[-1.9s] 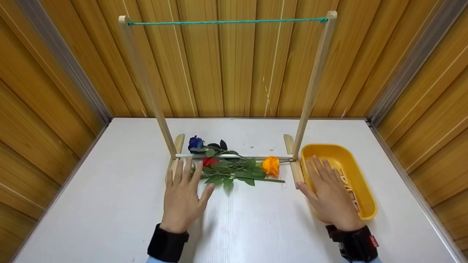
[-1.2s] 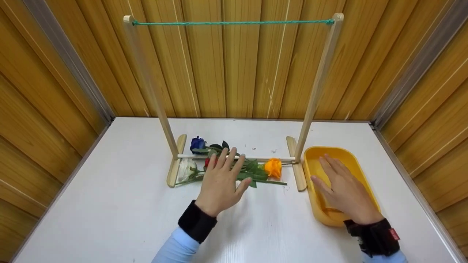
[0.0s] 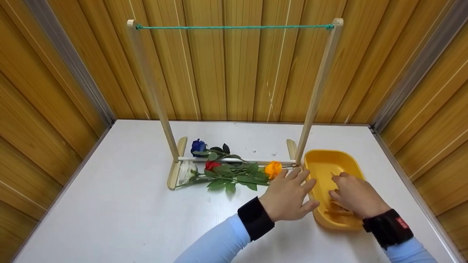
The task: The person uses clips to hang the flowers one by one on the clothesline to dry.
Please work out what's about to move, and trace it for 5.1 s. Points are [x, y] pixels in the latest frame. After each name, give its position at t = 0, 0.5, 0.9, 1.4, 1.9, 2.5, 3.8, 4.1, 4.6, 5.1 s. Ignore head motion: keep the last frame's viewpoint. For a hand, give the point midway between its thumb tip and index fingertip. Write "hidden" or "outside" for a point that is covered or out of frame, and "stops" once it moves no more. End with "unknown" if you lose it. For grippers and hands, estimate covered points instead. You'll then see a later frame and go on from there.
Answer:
beige clothespin with hook: [337, 213] [328, 210] [327, 207] [326, 202] [324, 198] [322, 175] [289, 176] [286, 178] stops
left hand: [322, 193] [327, 199] [327, 202] [326, 200] [322, 196] [312, 182] [290, 184] [288, 186] stops
right hand: [336, 189] [336, 212] [335, 212] [332, 209] [329, 205] [327, 180] [294, 178] [290, 178] [288, 180] [285, 180]

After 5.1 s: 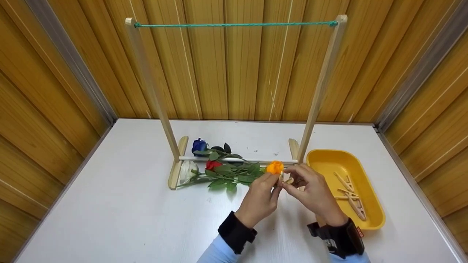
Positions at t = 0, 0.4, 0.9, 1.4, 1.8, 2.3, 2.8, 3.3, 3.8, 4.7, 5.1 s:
white rose with green stem: [224, 180] [224, 180] [224, 180] [224, 180] [224, 180] [224, 180] [223, 179] [223, 179] [222, 179] [222, 173] [220, 168]
beige clothespin with hook: [287, 180] [286, 181] [286, 180] [287, 178] [292, 176] [292, 175] [292, 175] [293, 175] [293, 175] [293, 174] [296, 172]
left hand: [286, 188] [285, 188] [286, 186] [285, 186] [273, 180] [264, 180] [265, 185] [265, 185] [263, 185] [263, 176] [267, 169]
right hand: [287, 180] [287, 182] [286, 183] [287, 181] [293, 181] [293, 180] [294, 180] [293, 180] [293, 181] [295, 180] [297, 178]

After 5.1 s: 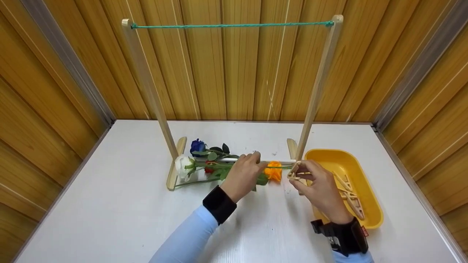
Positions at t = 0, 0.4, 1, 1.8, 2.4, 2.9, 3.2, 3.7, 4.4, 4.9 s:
white rose with green stem: [218, 168] [216, 160] [257, 140] [249, 169] [257, 186] [254, 196] [253, 197] [253, 198] [253, 202] [253, 198]
beige clothespin with hook: [294, 172] [301, 167] stops
left hand: [265, 169] [265, 160] [260, 145] [226, 150] [224, 171] [218, 183] [220, 189] [220, 189] [226, 194] [227, 198]
right hand: [295, 177] [302, 173] stops

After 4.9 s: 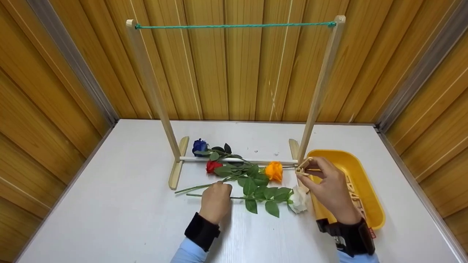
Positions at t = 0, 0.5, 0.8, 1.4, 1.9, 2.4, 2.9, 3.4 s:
white rose with green stem: [254, 198] [254, 200] [254, 200] [255, 196] [254, 185] [258, 178] [269, 172] [278, 160]
beige clothespin with hook: [302, 166] [301, 167] [301, 167] [301, 167] [302, 167] [305, 164] [307, 155] [312, 131]
left hand: [228, 198] [228, 199] [228, 200] [227, 196] [233, 179] [244, 162] [254, 146] [273, 124]
right hand: [304, 174] [302, 174] [301, 175] [301, 175] [303, 175] [305, 173] [309, 162] [312, 138]

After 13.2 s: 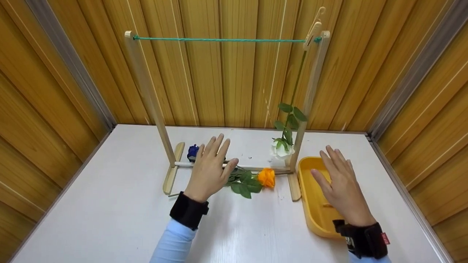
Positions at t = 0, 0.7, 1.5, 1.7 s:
left hand: [237, 152] [242, 170] [271, 184] [280, 187]
right hand: [320, 164] [322, 174] [329, 178] [331, 181]

